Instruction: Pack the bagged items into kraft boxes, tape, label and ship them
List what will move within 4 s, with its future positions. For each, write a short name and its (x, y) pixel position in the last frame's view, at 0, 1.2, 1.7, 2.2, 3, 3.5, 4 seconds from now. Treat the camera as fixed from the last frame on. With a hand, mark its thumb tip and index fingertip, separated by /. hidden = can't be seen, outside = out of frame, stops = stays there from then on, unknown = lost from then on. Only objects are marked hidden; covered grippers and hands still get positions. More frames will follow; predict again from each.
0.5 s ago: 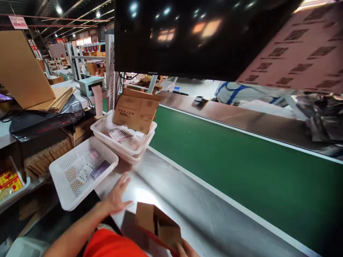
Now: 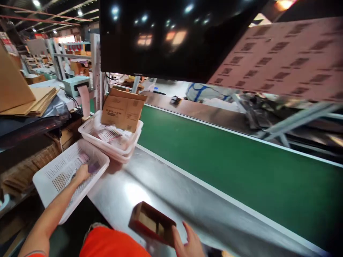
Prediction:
small kraft box: (153, 223) (153, 212) (157, 219) (161, 226) (143, 228) (138, 226) (136, 229)
yellow tape dispenser: (217, 253) (217, 253) (217, 253) (217, 253) outside (145, 229) (147, 232)
left hand: (89, 173)/(87, 169) (148, 217)/(153, 203) unknown

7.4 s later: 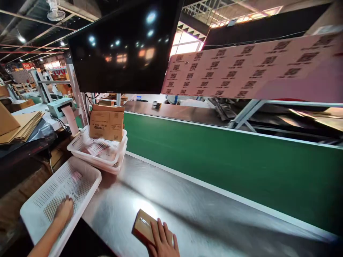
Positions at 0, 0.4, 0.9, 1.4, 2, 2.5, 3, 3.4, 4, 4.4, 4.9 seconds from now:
small kraft box: (149, 228) (155, 230) (159, 228) (159, 228) (159, 228) (159, 228) (159, 228) (159, 228) (159, 228) (159, 228) (151, 228)
white shipping label: (69, 206) (127, 218) (155, 242) (158, 247) (157, 252) (155, 255) (157, 255) (156, 254) (152, 256) (153, 243) (155, 237)
label backing paper: hidden hidden hidden hidden hidden hidden hidden hidden hidden (137, 240) outside
left hand: (69, 205)/(71, 203) (121, 219)/(128, 218) (158, 222)/(157, 225) (157, 231)/(158, 235) (161, 240)/(160, 241) (160, 238)/(158, 241) (161, 235)/(157, 239) (160, 236)/(155, 238) (163, 245)/(155, 249) (132, 226)/(129, 229) (130, 240)/(137, 241)
right hand: (153, 243)/(151, 224) (145, 217)/(138, 217) (158, 228)/(154, 222) (160, 234)/(155, 233) (160, 239)/(154, 237) (159, 240)/(153, 237) (159, 239)/(153, 235) (159, 239)/(152, 234) (159, 247)/(157, 248) outside (164, 230)/(165, 223)

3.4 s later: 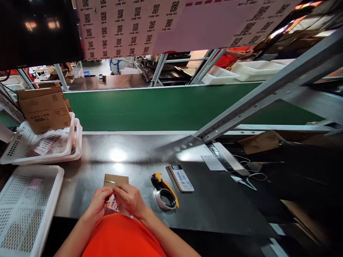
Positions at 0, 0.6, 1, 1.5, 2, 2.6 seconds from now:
white shipping label: (115, 204) (112, 207) (114, 196) (117, 189) stops
label backing paper: hidden hidden (105, 200) (115, 207) stops
left hand: (115, 189)/(114, 192) (118, 195)/(116, 199) (101, 193)/(99, 196) (103, 201)/(109, 198) (106, 203)/(109, 203) (104, 203)/(107, 205)
right hand: (116, 191)/(112, 190) (117, 196)/(116, 198) (133, 194)/(133, 194) (123, 179)/(123, 174) (121, 182)/(119, 173) (115, 185)/(117, 174)

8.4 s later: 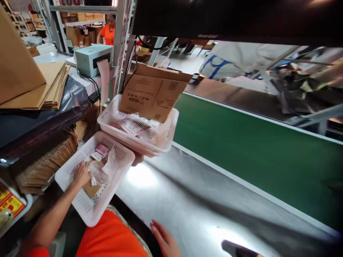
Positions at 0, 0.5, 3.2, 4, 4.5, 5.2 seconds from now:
small kraft box: (92, 183) (92, 171) (198, 251) (176, 231) (183, 233) (180, 239)
yellow tape dispenser: (241, 251) (241, 251) (241, 251) (241, 251) outside (192, 239)
left hand: (90, 173)/(89, 164) (81, 170)/(81, 164) (196, 214)/(190, 199) (168, 218)/(172, 210) (176, 235)/(184, 216) (180, 212)/(182, 224)
right hand: (152, 226)/(148, 222) (156, 217)/(150, 209) (231, 236)/(207, 216) outside outside outside/(211, 246)

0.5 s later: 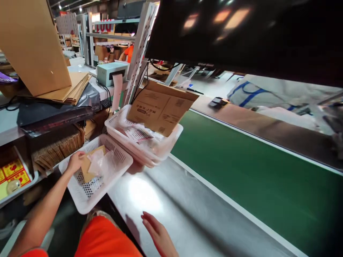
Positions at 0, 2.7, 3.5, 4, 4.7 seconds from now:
small kraft box: (92, 163) outside (162, 243) (169, 248) (163, 250)
yellow tape dispenser: outside outside outside outside (178, 256)
left hand: (83, 160)/(85, 156) (181, 222)/(179, 210) (155, 227)/(162, 222) (160, 246)/(172, 230) (167, 221)/(168, 236)
right hand: (142, 219)/(139, 214) (212, 251)/(194, 231) outside outside outside

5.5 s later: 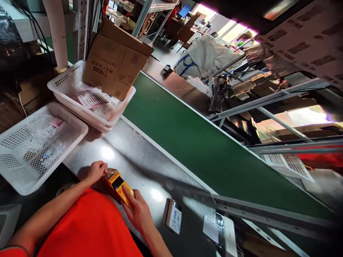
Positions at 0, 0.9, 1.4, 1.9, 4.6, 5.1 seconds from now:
small kraft box: (105, 182) (110, 181) (113, 180) (112, 179) hidden hidden
pink packet: (56, 124) (56, 124) (56, 124) (56, 124) hidden (65, 121)
clear plastic bag: (45, 141) (45, 141) (45, 141) (45, 141) (43, 139) (18, 121)
right hand: (124, 201)/(121, 184) (123, 193)/(120, 178) (129, 204)/(125, 187) (131, 218)/(129, 197) unknown

